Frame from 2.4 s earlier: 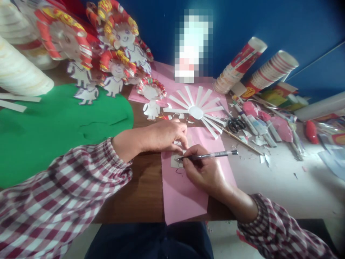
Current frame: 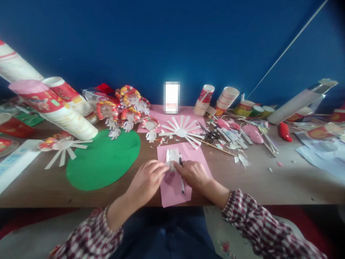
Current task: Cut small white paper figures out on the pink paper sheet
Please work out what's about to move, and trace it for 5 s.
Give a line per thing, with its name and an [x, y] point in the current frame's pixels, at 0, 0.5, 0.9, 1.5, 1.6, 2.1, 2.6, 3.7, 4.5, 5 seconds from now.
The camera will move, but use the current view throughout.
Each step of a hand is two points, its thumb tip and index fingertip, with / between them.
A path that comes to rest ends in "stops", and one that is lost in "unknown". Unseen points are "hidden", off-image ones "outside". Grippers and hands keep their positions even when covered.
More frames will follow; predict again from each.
left hand: [162, 173]/[171, 169] [161, 155]/[165, 155] [168, 149]/[174, 152] [172, 155]/[178, 155] [171, 155]/[179, 154] [171, 149]/[177, 148] [163, 163]/[169, 163] [164, 169]/[169, 166] [163, 171]/[166, 168] [163, 171]/[166, 169]

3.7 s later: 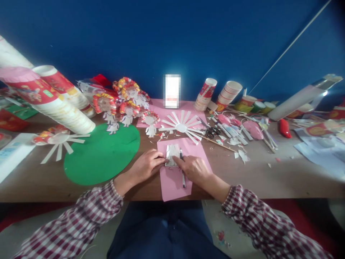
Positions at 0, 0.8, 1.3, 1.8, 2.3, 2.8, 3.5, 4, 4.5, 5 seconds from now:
left hand: [164, 164]/[169, 161] [163, 166]/[167, 163] [163, 166]/[166, 164] [164, 165]/[168, 161] [164, 165]/[167, 161] [165, 152]/[168, 151] [169, 146]/[176, 147] [169, 151]/[177, 149] [169, 152]/[177, 149] [163, 154]/[173, 147]

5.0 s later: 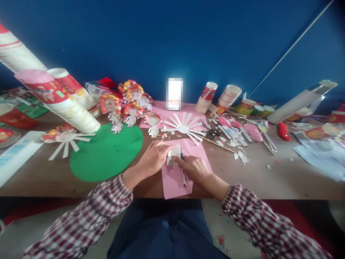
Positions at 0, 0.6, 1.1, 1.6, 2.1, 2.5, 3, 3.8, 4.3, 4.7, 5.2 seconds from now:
black pen with clear barrel: [183, 168] [183, 168] [183, 168] [183, 168] [183, 168] [197, 165] [194, 140] [186, 139] [186, 141] stops
left hand: [166, 153]/[175, 147] [170, 157]/[177, 149] [173, 160]/[178, 152] [173, 161]/[176, 156] [171, 160]/[177, 152] [174, 161]/[178, 156] [175, 165]/[179, 156] [177, 163]/[179, 155] stops
right hand: [185, 164]/[176, 158] [184, 163]/[176, 157] [184, 162]/[176, 157] [184, 162]/[176, 156] [184, 163]/[176, 156] [197, 162]/[188, 152] [183, 140]/[181, 146] [176, 143]/[177, 144] [175, 144]/[176, 146] stops

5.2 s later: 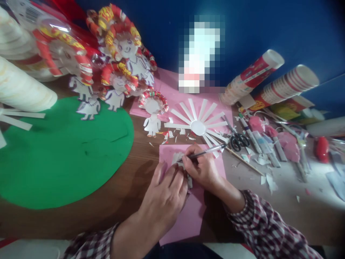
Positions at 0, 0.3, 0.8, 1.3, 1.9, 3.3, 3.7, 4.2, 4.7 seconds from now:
black pen with clear barrel: [202, 153] [202, 153] [202, 152] [203, 151] [203, 150] [209, 147] [213, 154] [211, 151] [204, 151]
right hand: [184, 157]/[186, 159] [184, 157]/[186, 159] [185, 155]/[187, 156] [186, 154]/[188, 155] [187, 153]/[188, 153] [193, 147]/[192, 148] [193, 156]/[192, 149] [192, 154]/[192, 153] [187, 155]/[186, 154]

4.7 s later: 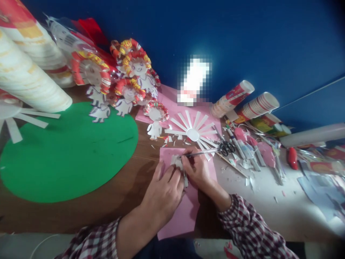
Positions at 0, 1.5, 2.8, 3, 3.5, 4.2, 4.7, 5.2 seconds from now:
left hand: [181, 183]/[183, 172] [180, 182]/[183, 172] [180, 185]/[181, 177] stops
right hand: [184, 157]/[183, 155] [182, 157]/[182, 157] [182, 162]/[182, 161] stops

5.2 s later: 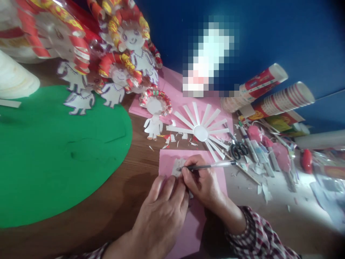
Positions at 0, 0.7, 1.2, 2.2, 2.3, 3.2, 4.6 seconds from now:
black pen with clear barrel: [206, 166] [204, 167] [204, 166] [204, 166] [203, 166] [201, 167] [205, 221]
small white paper piece with drawn figure: [178, 170] [178, 169] [179, 169] [178, 169] [178, 170] [177, 170] [189, 194]
left hand: [182, 197]/[185, 187] [182, 197]/[185, 187] [182, 196]/[185, 187] [182, 198]/[183, 189] [182, 198]/[184, 190] [181, 197]/[184, 189] [178, 185]/[193, 172]
right hand: [185, 169]/[186, 169] [182, 170]/[183, 171] [184, 169]/[185, 170] [182, 171]/[183, 171] [182, 171]/[183, 171] [181, 174]/[182, 174] [204, 212]/[192, 201]

